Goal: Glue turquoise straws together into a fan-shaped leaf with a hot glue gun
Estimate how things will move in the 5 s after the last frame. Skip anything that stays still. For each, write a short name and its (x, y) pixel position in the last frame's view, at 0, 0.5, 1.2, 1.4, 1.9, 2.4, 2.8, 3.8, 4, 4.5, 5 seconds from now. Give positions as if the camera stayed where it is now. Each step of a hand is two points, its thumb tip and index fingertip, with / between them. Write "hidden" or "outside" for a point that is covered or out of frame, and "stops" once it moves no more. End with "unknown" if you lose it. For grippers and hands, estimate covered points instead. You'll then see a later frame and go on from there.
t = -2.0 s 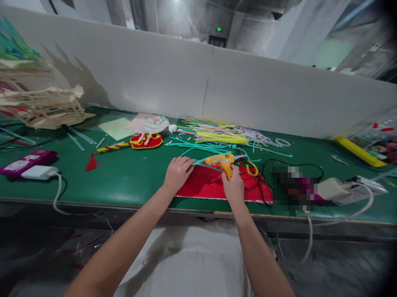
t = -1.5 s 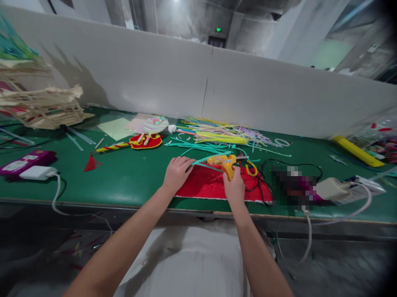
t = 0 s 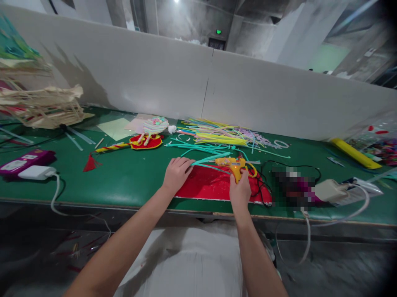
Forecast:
yellow hot glue gun: (234, 165) (236, 165) (249, 166) (259, 164) (240, 161) (232, 163) (232, 163) (251, 168) (254, 170) stops
turquoise fan-shaped straw leaf: (196, 164) (196, 164) (197, 164) (198, 167) (201, 167) (201, 167) (201, 167) (195, 175) stops
left hand: (192, 166)/(195, 162) (193, 166)/(195, 162) (192, 167)/(196, 163) (193, 169)/(198, 165) (195, 170)/(200, 168) (195, 169)/(200, 167) (195, 169)/(200, 168) (189, 188)/(190, 183) (194, 188)/(194, 185) (195, 186)/(195, 184) (193, 182)/(195, 183)
right hand: (233, 175)/(238, 171) (235, 175)/(240, 171) (240, 172)/(253, 172) (249, 170)/(261, 170) (237, 170)/(244, 165) (233, 172)/(236, 166) (234, 172)/(236, 167) (247, 172)/(252, 169) (226, 176)/(224, 174) (214, 178)/(212, 178) (213, 180)/(207, 180)

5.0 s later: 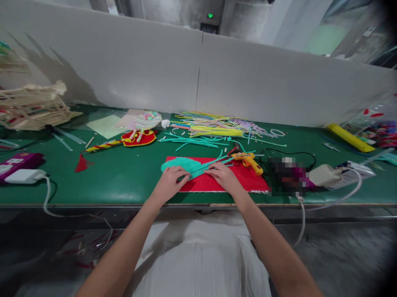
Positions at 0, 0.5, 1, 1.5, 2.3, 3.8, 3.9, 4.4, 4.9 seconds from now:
yellow hot glue gun: (249, 161) (249, 161) (249, 161) (249, 161) (249, 161) (198, 150) (200, 151) (201, 153) (202, 156)
turquoise fan-shaped straw leaf: (189, 167) (187, 170) (191, 170) (190, 166) (190, 165) (170, 166) stops
left hand: (188, 176)/(190, 176) (176, 166)/(178, 170) (190, 159)/(188, 144) (196, 174)/(198, 172) (197, 173)/(198, 173) (200, 158)/(202, 156) (201, 158)/(203, 156) (204, 160)/(205, 154) (205, 161)/(205, 160)
right hand: (208, 173)/(203, 173) (209, 173)/(203, 173) (209, 173)/(204, 173) (209, 173)/(204, 173) (219, 163)/(217, 161) (205, 160)/(204, 154) (212, 156)/(213, 149) (220, 152)/(215, 151) (222, 157)/(221, 163)

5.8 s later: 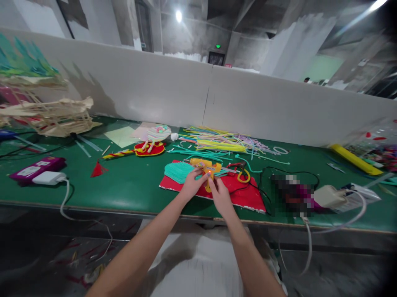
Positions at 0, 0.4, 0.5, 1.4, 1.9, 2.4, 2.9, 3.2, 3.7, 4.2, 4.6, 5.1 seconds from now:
yellow hot glue gun: (209, 169) (243, 168) (252, 171) (251, 166) (253, 166) (227, 158) (224, 161) (222, 162) (217, 164) (213, 165) (213, 165) (219, 164)
turquoise fan-shaped straw leaf: (183, 172) (190, 173) (188, 172) (193, 178) (193, 179) (191, 180) stops
left hand: (211, 173)/(210, 173) (187, 174)/(190, 167) (170, 175)/(169, 164) (190, 168)/(193, 159) (189, 169)/(194, 164) (189, 172)/(193, 170) (191, 173)/(192, 169) (196, 174)/(195, 171) (197, 172)/(197, 170) (196, 176)/(199, 173) (195, 177)/(199, 173) (197, 173)/(199, 172)
right hand: (211, 178)/(209, 175) (242, 177)/(238, 179) (252, 179)/(249, 181) (253, 174)/(248, 177) (254, 173)/(250, 176) (218, 167)/(228, 167) (215, 170)/(223, 169) (214, 170)/(220, 170) (209, 174)/(215, 169) (208, 176)/(211, 171) (206, 175)/(211, 173) (213, 173)/(221, 167)

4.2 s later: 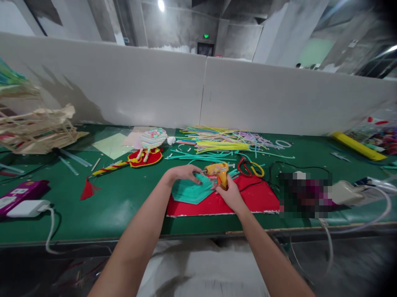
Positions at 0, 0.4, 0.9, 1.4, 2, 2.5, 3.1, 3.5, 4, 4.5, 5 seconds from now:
yellow hot glue gun: (219, 172) (218, 172) (225, 170) (232, 173) (234, 173) (234, 174) (232, 175) (232, 175) (232, 175) (235, 174) (237, 173)
left hand: (201, 185)/(203, 180) (200, 186)/(203, 180) (201, 182)/(203, 179) (201, 182)/(204, 177) (200, 183)/(203, 178) (198, 177)/(201, 172) stops
right hand: (214, 185)/(217, 177) (213, 184)/(217, 179) (219, 180)/(227, 172) (230, 183)/(236, 175) (232, 182)/(238, 174) (231, 184)/(237, 175) (231, 184)/(235, 176) (232, 184)/(234, 176) (233, 184)/(236, 175) (235, 183)/(238, 175) (235, 182)/(239, 175)

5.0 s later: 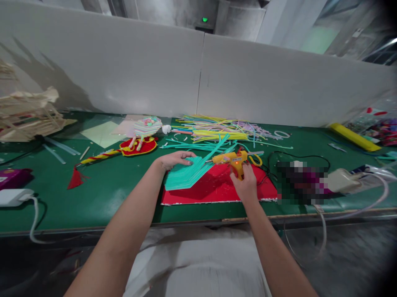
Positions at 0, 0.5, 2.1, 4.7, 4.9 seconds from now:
yellow hot glue gun: (234, 161) (253, 163) (253, 167) stops
turquoise fan-shaped straw leaf: (189, 173) (187, 177) (191, 181) stops
left hand: (193, 165)/(197, 160) (194, 168)/(198, 163) (197, 174)/(201, 169) (219, 178)/(222, 179) (185, 147)/(188, 155)
right hand: (232, 171)/(236, 164) (248, 169)/(260, 165) (217, 168)/(219, 168) (201, 197)/(196, 180) (200, 198)/(195, 180)

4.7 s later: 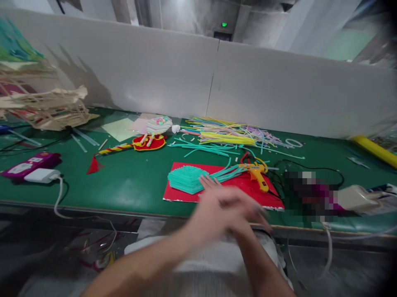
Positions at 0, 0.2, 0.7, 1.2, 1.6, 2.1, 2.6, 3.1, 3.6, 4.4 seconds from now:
yellow hot glue gun: (256, 173) (256, 173) (256, 173) (256, 173) (256, 172) (267, 165) (263, 164) stops
turquoise fan-shaped straw leaf: (192, 179) (191, 180) (191, 180) (191, 179) (193, 178) (193, 178) (193, 178) (195, 181) (194, 183) (211, 175)
left hand: (219, 179)/(223, 180) (190, 146)/(193, 154) (183, 147)/(185, 156) (184, 150)/(186, 156) (184, 151)/(181, 157) (183, 149)/(183, 150) (181, 152)/(180, 138) (176, 146)/(177, 152) (175, 148)/(171, 157) (186, 154)/(183, 155)
right hand: (201, 196)/(197, 179) (200, 196)/(197, 179) (200, 195)/(197, 178) (200, 195)/(197, 177) (259, 175)/(266, 171) (270, 171)/(270, 173) (264, 162)/(270, 161) (200, 167)/(204, 165) (196, 175)/(203, 174) (215, 168)/(213, 161)

